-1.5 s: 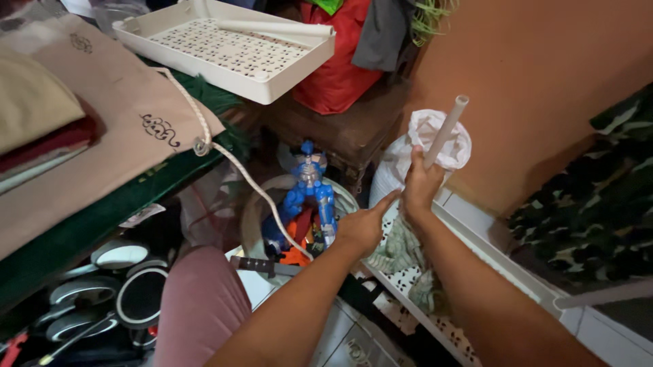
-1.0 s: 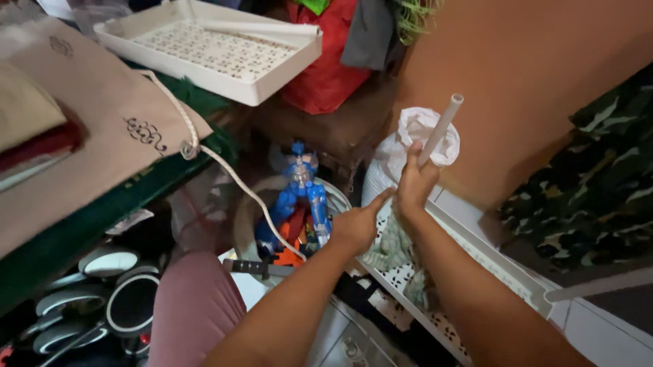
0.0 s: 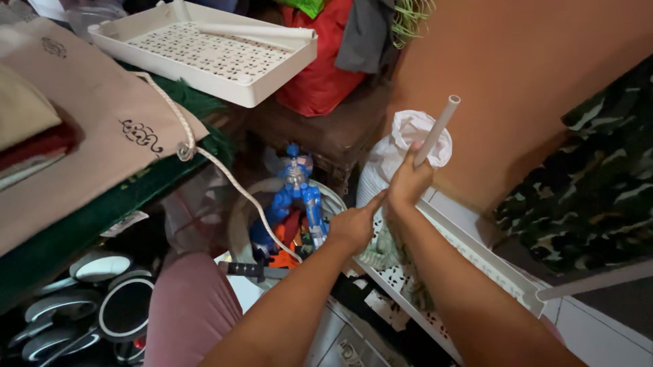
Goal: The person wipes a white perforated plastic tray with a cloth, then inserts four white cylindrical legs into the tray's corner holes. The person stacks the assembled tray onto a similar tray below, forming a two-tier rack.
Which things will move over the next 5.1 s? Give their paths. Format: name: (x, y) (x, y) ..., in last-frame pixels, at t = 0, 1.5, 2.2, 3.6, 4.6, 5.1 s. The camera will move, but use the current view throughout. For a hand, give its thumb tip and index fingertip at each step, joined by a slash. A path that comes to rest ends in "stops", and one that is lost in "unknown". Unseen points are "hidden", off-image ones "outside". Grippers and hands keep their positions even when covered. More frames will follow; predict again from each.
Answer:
white plastic tube: (422, 154) (426, 137) (426, 128) (367, 150) (384, 186) (360, 161)
green striped cloth: (394, 255) (394, 255) (394, 255) (415, 275) (360, 244) (378, 262)
left hand: (364, 222)/(385, 189) (364, 224)/(384, 190) (364, 223)/(383, 187) (348, 179)/(368, 178) (363, 238)/(352, 231) (372, 172)/(378, 176)
right hand: (416, 144)/(404, 165) (407, 134)/(407, 151) (396, 142)/(417, 157) (404, 257)/(409, 235) (372, 200)/(365, 199) (352, 242)/(355, 233)

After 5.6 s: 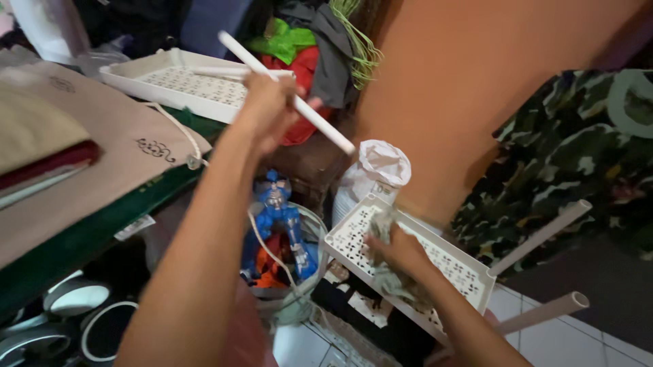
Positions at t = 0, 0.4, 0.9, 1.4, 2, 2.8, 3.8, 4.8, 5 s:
white plastic tube: (287, 93) (225, 82) (226, 90) stops
white plastic tube: (540, 238) (540, 238) (540, 238) (540, 238) (522, 239) (528, 238) (526, 242) (527, 244) (536, 239)
green striped cloth: (391, 263) (391, 258) (406, 241) stops
left hand: (288, 81)/(279, 77) (224, 60)/(193, 45) (318, 71)/(304, 42) (475, 247)/(475, 230) (473, 281)/(464, 248) (478, 303)/(477, 248) stops
right hand: (364, 238)/(384, 229) (368, 231)/(389, 214) (440, 244)/(437, 233) outside (502, 226)/(497, 233) (500, 232)/(497, 247) (513, 230)/(501, 245) (519, 226)/(511, 248) (519, 223)/(514, 246)

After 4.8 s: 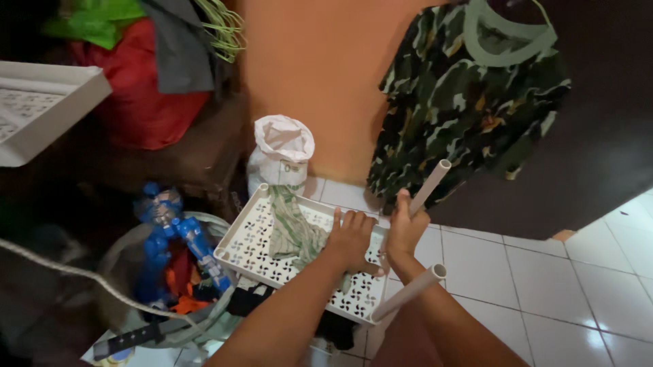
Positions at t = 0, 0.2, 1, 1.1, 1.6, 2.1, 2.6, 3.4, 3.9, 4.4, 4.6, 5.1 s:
white plastic tube: (414, 207) (423, 198) (420, 208) (420, 206) (430, 187) (411, 107) (272, 164) (211, 161) (220, 147) (252, 157) (274, 143) (248, 146)
green striped cloth: (298, 232) (298, 232) (298, 232) (298, 232) (298, 232) (298, 232) (298, 232) (293, 161) (281, 209) (240, 152) (279, 112) (242, 145)
left hand: (379, 276)/(369, 220) (380, 277)/(370, 220) (378, 279)/(369, 221) (379, 278)/(369, 220) (382, 278)/(372, 221) (379, 272)/(374, 216) (219, 145)/(272, 147) (192, 144)/(198, 145) (200, 126)/(210, 132) (253, 158)/(265, 149) (274, 186)/(253, 173) (233, 194)/(232, 203)
right hand: (402, 191)/(400, 216) (403, 187)/(403, 213) (400, 195)/(403, 217) (401, 195)/(403, 216) (406, 189)/(409, 207) (387, 131)/(390, 144) (296, 188)/(290, 176) (288, 140)/(274, 157) (264, 207)/(273, 196) (224, 130)/(223, 137) (290, 84)/(274, 95) (226, 133)/(230, 127)

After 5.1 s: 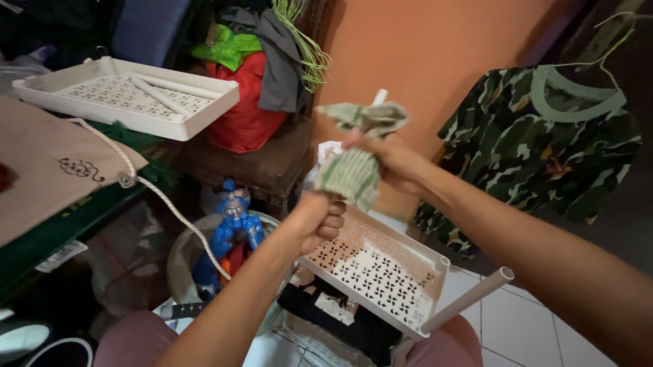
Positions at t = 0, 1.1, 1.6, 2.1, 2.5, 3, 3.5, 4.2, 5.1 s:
white plastic tube: (353, 156) (143, 101) (159, 97) stops
white plastic tube: (465, 301) (465, 301) (465, 301) (472, 302) (468, 313) (468, 305) (472, 231) (274, 250) (293, 198)
green striped cloth: (357, 153) (354, 246) (354, 246) (354, 246) (354, 246) (354, 246) (354, 246) (354, 246) (299, 186)
left hand: (339, 191)/(339, 197) (162, 87)/(110, 90) (378, 226)/(384, 221) (413, 293)/(420, 267) (417, 325)/(432, 298) (415, 324)/(431, 299) (417, 315)/(428, 293) (240, 244)/(236, 270) (258, 233)/(262, 242)
right hand: (350, 141)/(348, 138) (372, 237)/(361, 232) (456, 341)/(425, 322) (427, 308)/(419, 310) (437, 295)/(433, 319) (429, 299)/(431, 319) (449, 252)/(450, 250) (320, 248)/(313, 244) (290, 161)/(343, 126)

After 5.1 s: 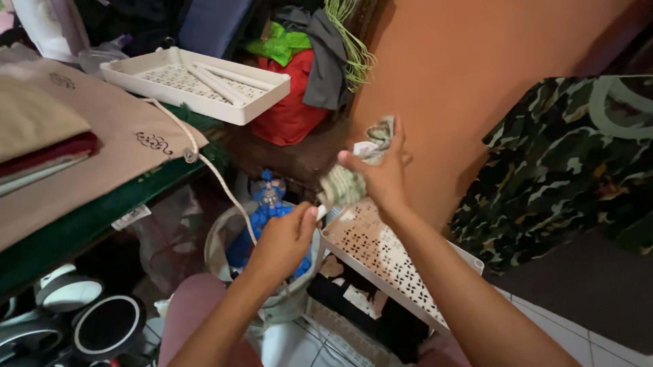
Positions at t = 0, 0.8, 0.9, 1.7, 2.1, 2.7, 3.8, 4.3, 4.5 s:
white plastic tube: (349, 181) (360, 159) (368, 167) (284, 140) (186, 61) (201, 86) stops
green striped cloth: (355, 171) (340, 175) (366, 154) (304, 222) (349, 221) (329, 186) (145, 98) stops
white perforated plastic tray: (400, 261) (400, 261) (400, 261) (400, 261) (400, 261) (400, 261) (400, 261) (408, 251) (408, 254)
left hand: (315, 209)/(316, 219) (329, 207)/(331, 197) (336, 207)/(330, 204) (290, 125)/(297, 132) (195, 53)/(178, 43) (190, 41)/(173, 30) (268, 107)/(254, 95) (330, 247)/(336, 232) (333, 247)/(335, 235)
right hand: (347, 149)/(398, 121) (356, 130)/(351, 144) (387, 121)/(377, 131) (284, 196)/(291, 186) (349, 190)/(357, 192) (347, 188)/(356, 161) (388, 218)/(392, 207) (341, 262)/(341, 215) (347, 264)/(334, 217)

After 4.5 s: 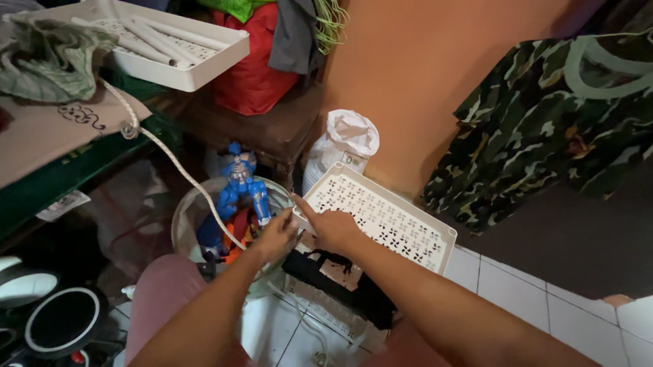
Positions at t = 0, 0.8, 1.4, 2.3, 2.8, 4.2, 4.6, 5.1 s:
white perforated plastic tray: (375, 225) (374, 220) (373, 229) (378, 232) (381, 234) (378, 254) (381, 267) (383, 266)
left hand: (299, 223)/(301, 211) (296, 225)/(300, 217) (330, 188)/(335, 171) (335, 186)/(335, 184) (337, 186)/(338, 185) (340, 182)/(336, 193) (341, 184)/(343, 198) (337, 181)/(339, 195)
right hand: (313, 242)/(296, 194) (305, 235)/(299, 198) (332, 167)/(347, 165) (337, 164)/(344, 167) (340, 165)/(345, 169) (360, 176)/(352, 192) (341, 175)/(346, 194) (338, 177)/(348, 192)

